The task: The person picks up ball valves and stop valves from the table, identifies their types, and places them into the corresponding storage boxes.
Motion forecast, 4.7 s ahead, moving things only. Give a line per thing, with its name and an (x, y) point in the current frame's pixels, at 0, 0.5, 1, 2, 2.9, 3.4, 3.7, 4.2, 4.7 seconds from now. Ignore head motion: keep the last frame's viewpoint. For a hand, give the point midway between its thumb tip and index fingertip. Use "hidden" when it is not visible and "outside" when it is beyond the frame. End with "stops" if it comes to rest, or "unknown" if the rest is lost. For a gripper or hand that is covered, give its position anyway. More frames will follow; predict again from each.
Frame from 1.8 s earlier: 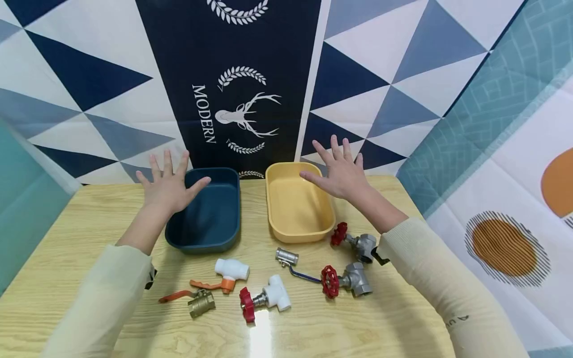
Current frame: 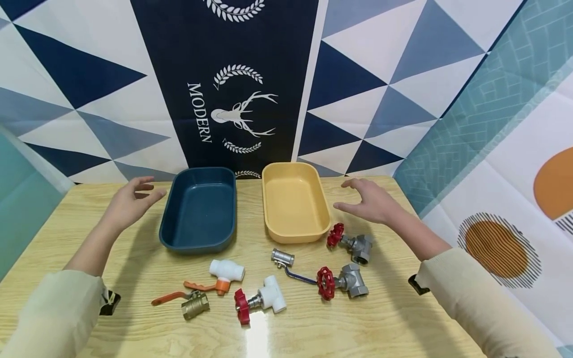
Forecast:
left hand: (168, 182) (173, 195) (174, 200) (176, 205) stops
right hand: (348, 194) (353, 219) (356, 234) (357, 245) (355, 248) (355, 248) (356, 248) (358, 248) (363, 245)

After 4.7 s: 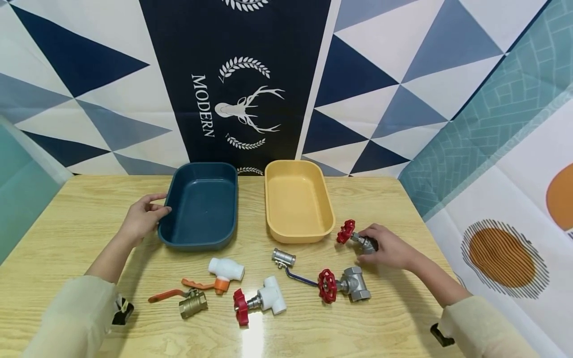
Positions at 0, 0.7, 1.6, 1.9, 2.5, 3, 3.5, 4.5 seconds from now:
steel stop valve with red handwheel: (358, 239) (360, 234) (357, 223) (352, 220) (342, 212) (334, 208) (328, 204) (309, 197)
right hand: (366, 248) (368, 243) (366, 231) (360, 228) (350, 220) (342, 216) (336, 212) (318, 206)

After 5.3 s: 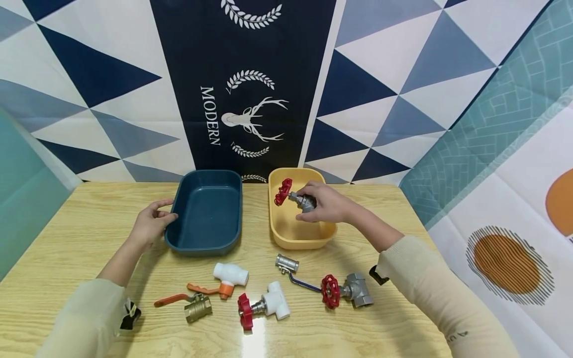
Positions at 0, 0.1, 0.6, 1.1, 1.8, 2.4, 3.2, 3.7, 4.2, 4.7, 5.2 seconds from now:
steel stop valve with red handwheel: (298, 199) (296, 199) (289, 196) (283, 193) (276, 190) (266, 187) (252, 181) (246, 177) (239, 179) (233, 181) (227, 181)
right hand: (306, 208) (304, 208) (298, 204) (291, 201) (284, 198) (276, 195) (260, 188) (254, 184) (248, 186) (242, 189) (237, 188)

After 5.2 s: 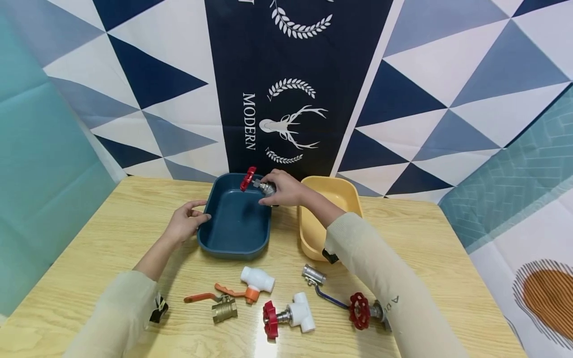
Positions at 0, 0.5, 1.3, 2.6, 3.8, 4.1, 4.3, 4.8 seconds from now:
steel stop valve with red handwheel: (261, 186) (256, 187) (248, 188) (243, 192) (239, 195) stops
right hand: (269, 194) (264, 195) (256, 197) (251, 199) stops

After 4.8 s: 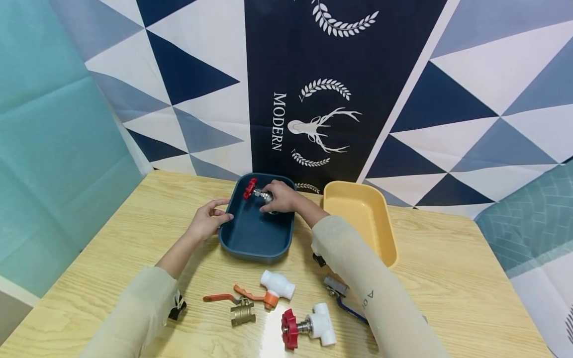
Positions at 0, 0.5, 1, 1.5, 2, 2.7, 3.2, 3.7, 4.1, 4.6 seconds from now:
right hand: (271, 202) (271, 201) (272, 201) (273, 201) (274, 202) (274, 200) (273, 197) (273, 193) (274, 191) (278, 191)

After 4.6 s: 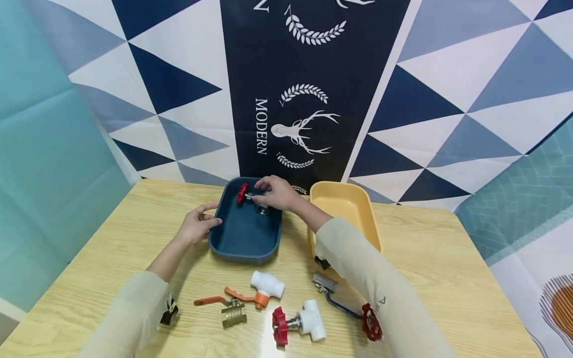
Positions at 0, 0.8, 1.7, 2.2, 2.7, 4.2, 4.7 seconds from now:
right hand: (264, 193) (270, 196) (282, 201) (286, 203) (293, 202) (315, 210) (322, 214)

